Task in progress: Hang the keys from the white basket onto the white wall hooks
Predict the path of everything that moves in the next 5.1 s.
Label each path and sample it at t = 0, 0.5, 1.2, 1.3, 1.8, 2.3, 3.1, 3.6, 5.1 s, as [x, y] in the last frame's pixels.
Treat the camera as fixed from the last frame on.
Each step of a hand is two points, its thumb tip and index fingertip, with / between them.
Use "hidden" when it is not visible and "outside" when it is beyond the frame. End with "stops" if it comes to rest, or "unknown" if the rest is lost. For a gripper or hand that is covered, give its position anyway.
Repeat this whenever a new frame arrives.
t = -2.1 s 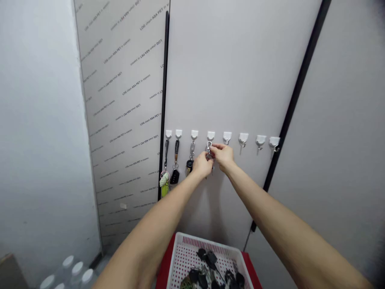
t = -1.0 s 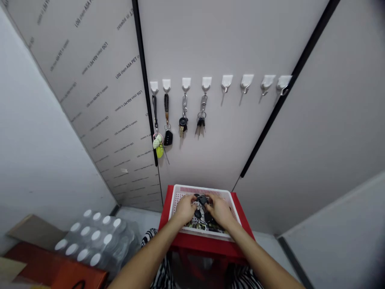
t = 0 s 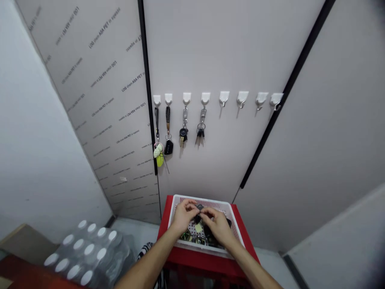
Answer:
bunch of black-headed keys: [200, 211] [214, 167] [221, 118] [220, 120] stops
bunch of black-headed keys: hidden [201, 211] [201, 211] [201, 211] [201, 211] [200, 213] [206, 213] [197, 222] [199, 205]
left hand: [198, 211]/[196, 205] [217, 171]/[216, 165] [221, 121]/[221, 113] [218, 127]/[219, 118] [194, 196]/[198, 191] [193, 215]/[196, 210] [204, 218]/[204, 212] [197, 212]/[197, 208] [194, 199]/[195, 193]
right hand: [202, 214]/[200, 217] [218, 163]/[218, 167] [225, 106]/[225, 108] [226, 108]/[224, 110] [216, 209]/[213, 208] [204, 218]/[200, 208] [208, 206]/[207, 210] [203, 224]/[199, 218] [206, 202]/[202, 205]

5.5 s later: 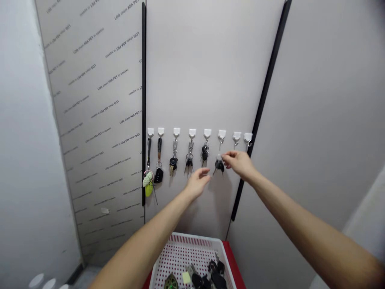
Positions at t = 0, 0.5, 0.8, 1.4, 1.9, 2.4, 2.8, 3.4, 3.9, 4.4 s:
bunch of black-headed keys: [220, 165] [219, 154] stops
large bunch of black-headed keys: hidden hidden hidden [198, 278] [198, 268] [195, 254] [198, 248] [232, 175] [237, 149] [235, 154]
ring of black-headed keys: hidden hidden hidden [215, 278] [215, 270] [214, 272] stops
left hand: [209, 179]/[211, 171] [214, 183]/[215, 177] [199, 227]/[202, 221] [197, 282]/[201, 274] [193, 270]/[197, 267] [197, 247]/[195, 241] [200, 239]/[197, 234] [227, 182]/[228, 176] [235, 160]/[235, 152] [213, 207]/[215, 199]
right hand: [222, 157]/[222, 160] [224, 147]/[223, 147] [218, 210]/[213, 206] [213, 265]/[211, 269] [216, 258]/[212, 261] [200, 257]/[199, 252] [206, 244]/[204, 247] [234, 170]/[235, 173] [242, 143]/[239, 145] [237, 184]/[232, 181]

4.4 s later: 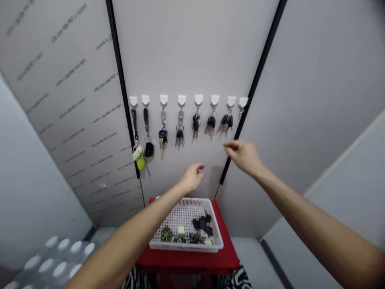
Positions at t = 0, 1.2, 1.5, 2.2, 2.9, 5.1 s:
ring of black-headed keys: [200, 223] [203, 205] [212, 198] [243, 119] [239, 125] [238, 120]
left hand: [203, 173]/[205, 166] [190, 221]/[193, 215] [203, 202]/[206, 192] [234, 167]/[237, 157] [199, 188]/[202, 181] unknown
right hand: [226, 150]/[222, 149] [206, 201]/[206, 204] [214, 186]/[215, 190] [247, 109]/[246, 111] [250, 123]/[247, 122] [235, 124]/[236, 122]

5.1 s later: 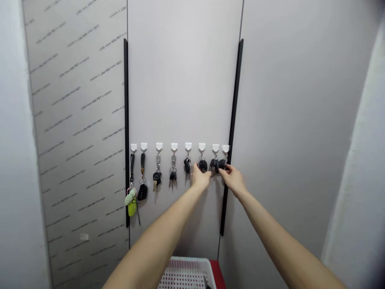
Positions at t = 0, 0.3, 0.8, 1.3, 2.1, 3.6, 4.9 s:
black and brass keys on metal clip: [157, 177] [157, 177] [157, 177] [157, 177] [157, 177] [157, 177] [171, 148]
small black keys on metal clip: [173, 175] [173, 175] [173, 175] [173, 175] [173, 175] [173, 175] [176, 147]
bunch of black-headed keys: [188, 165] [188, 165] [188, 165] [188, 165] [188, 165] [188, 165] [180, 145]
bunch of black-headed keys: hidden [207, 162] [206, 147] [205, 150] [203, 154] [175, 278] hidden
large bunch of black-headed keys: [214, 165] [216, 163] [215, 150] [214, 153] [211, 160] [179, 279] hidden
ring of black-headed keys: [223, 165] [225, 164] [221, 151] [220, 155] [217, 158] [184, 281] hidden
right hand: [220, 169]/[222, 166] [223, 165]/[224, 167] [218, 145]/[220, 146] [217, 155]/[222, 153] [211, 156]/[215, 154] [183, 280]/[182, 278] [178, 134]/[174, 138]

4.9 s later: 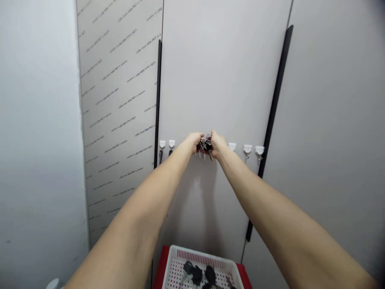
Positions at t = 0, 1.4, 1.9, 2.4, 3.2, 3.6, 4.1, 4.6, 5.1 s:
keychain with green charms and dark strap: [159, 191] [159, 191] [159, 188] [163, 180] [192, 278] [191, 265] [183, 265] [180, 256] [180, 256]
black car key fob with leather strap: [169, 185] [169, 185] [169, 185] [171, 175] [212, 277] [205, 287] [200, 284] hidden hidden
black and brass keys on metal clip: [199, 147] [203, 264] hidden hidden hidden hidden hidden hidden hidden
small black keys on metal clip: [204, 146] [207, 262] hidden hidden hidden hidden hidden hidden hidden
bunch of black-headed keys: [209, 144] [210, 261] hidden hidden hidden hidden hidden hidden hidden
left hand: [204, 136]/[205, 139] [209, 281]/[212, 266] [163, 193]/[162, 186] [161, 160]/[163, 164] [196, 257]/[202, 255] [193, 273]/[199, 257] [197, 277]/[195, 264] [207, 249]/outside [204, 245]/outside
right hand: [210, 132]/[205, 137] [204, 261]/[198, 265] [191, 214]/[192, 221] [166, 159]/[168, 159] [208, 258]/[205, 257] outside/[215, 287] [225, 282]/outside [243, 250]/[244, 284] [235, 250]/outside

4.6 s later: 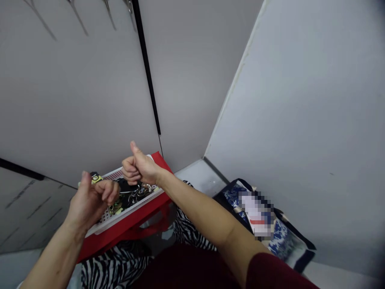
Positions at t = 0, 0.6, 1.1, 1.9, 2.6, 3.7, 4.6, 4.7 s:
black car key fob with leather strap: hidden hidden hidden hidden [127, 185] [51, 129] outside outside
left hand: [89, 170]/[103, 200] [76, 171]/[94, 202] [103, 186]/[108, 193] [115, 199]/[118, 194] [124, 175]/[129, 169] [17, 98]/[39, 105] outside outside
right hand: [131, 144]/[134, 168] [122, 149]/[128, 177] [124, 168]/[135, 175] [126, 183]/[127, 179] [114, 147]/[113, 142] outside outside outside

